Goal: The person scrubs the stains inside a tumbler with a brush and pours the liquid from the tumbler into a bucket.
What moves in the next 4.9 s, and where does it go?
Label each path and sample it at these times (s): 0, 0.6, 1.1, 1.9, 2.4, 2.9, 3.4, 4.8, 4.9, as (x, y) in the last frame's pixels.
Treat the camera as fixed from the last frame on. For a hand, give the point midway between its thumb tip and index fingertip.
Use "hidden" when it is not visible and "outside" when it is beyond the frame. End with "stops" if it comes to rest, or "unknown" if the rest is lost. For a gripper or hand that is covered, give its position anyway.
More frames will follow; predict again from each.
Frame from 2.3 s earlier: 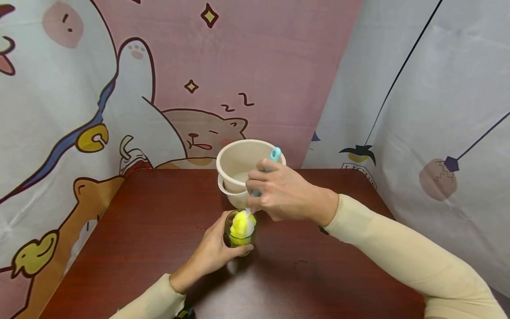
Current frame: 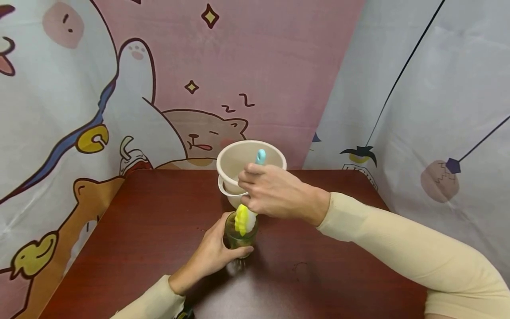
yellow sponge brush with blue handle: (251, 197) (255, 198) (256, 198) (255, 200) (254, 197) (254, 193) (250, 196) (248, 212) (248, 212)
right hand: (257, 195) (266, 197) (270, 199) (263, 205) (254, 205) (260, 195) (258, 194) (250, 216) (252, 216)

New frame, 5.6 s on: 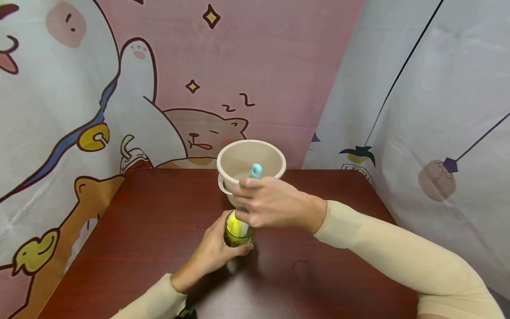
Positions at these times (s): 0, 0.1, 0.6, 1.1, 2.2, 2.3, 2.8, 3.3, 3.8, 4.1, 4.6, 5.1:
yellow sponge brush with blue handle: (245, 202) (242, 203) (242, 202) (249, 199) (257, 200) (257, 200) (253, 203) (249, 203) (249, 203) (249, 202) (252, 202) (254, 205)
right hand: (251, 204) (248, 203) (246, 199) (255, 200) (260, 208) (259, 209) (258, 206) (256, 203) (254, 201) (253, 200) (261, 201) (259, 212)

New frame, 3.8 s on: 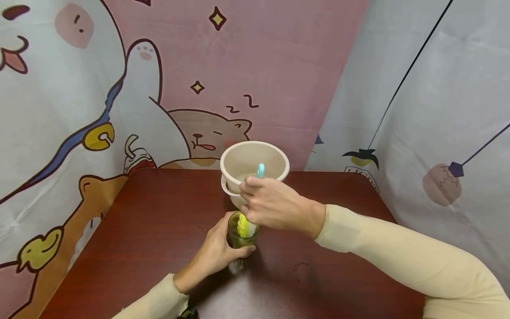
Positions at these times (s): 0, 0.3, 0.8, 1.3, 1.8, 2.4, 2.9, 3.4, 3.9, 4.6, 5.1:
right hand: (258, 202) (257, 202) (265, 203) (263, 214) (258, 202) (249, 197) (247, 195) (256, 196) (260, 201) (254, 205) (256, 204)

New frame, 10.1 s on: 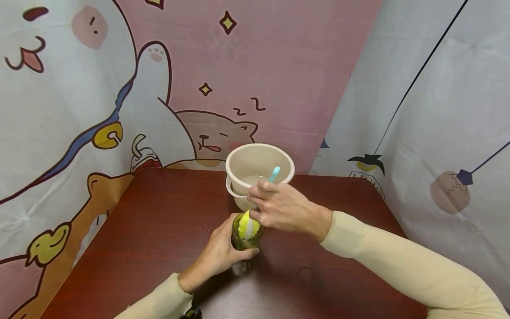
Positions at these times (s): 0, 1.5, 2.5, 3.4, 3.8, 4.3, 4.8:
yellow sponge brush with blue handle: (258, 206) (267, 210) (269, 205) (274, 206) (286, 203) (300, 210) (311, 214)
right hand: (266, 207) (267, 216) (272, 208) (276, 207) (287, 204) (300, 209) (313, 214)

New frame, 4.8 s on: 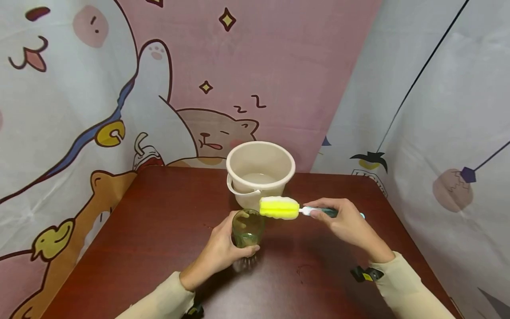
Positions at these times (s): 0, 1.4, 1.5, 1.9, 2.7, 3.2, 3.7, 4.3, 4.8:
yellow sponge brush with blue handle: (311, 212) (315, 229) stops
right hand: (313, 212) (321, 229) (321, 230) (320, 224) (309, 191) (304, 169) (295, 159) (284, 156) (278, 155)

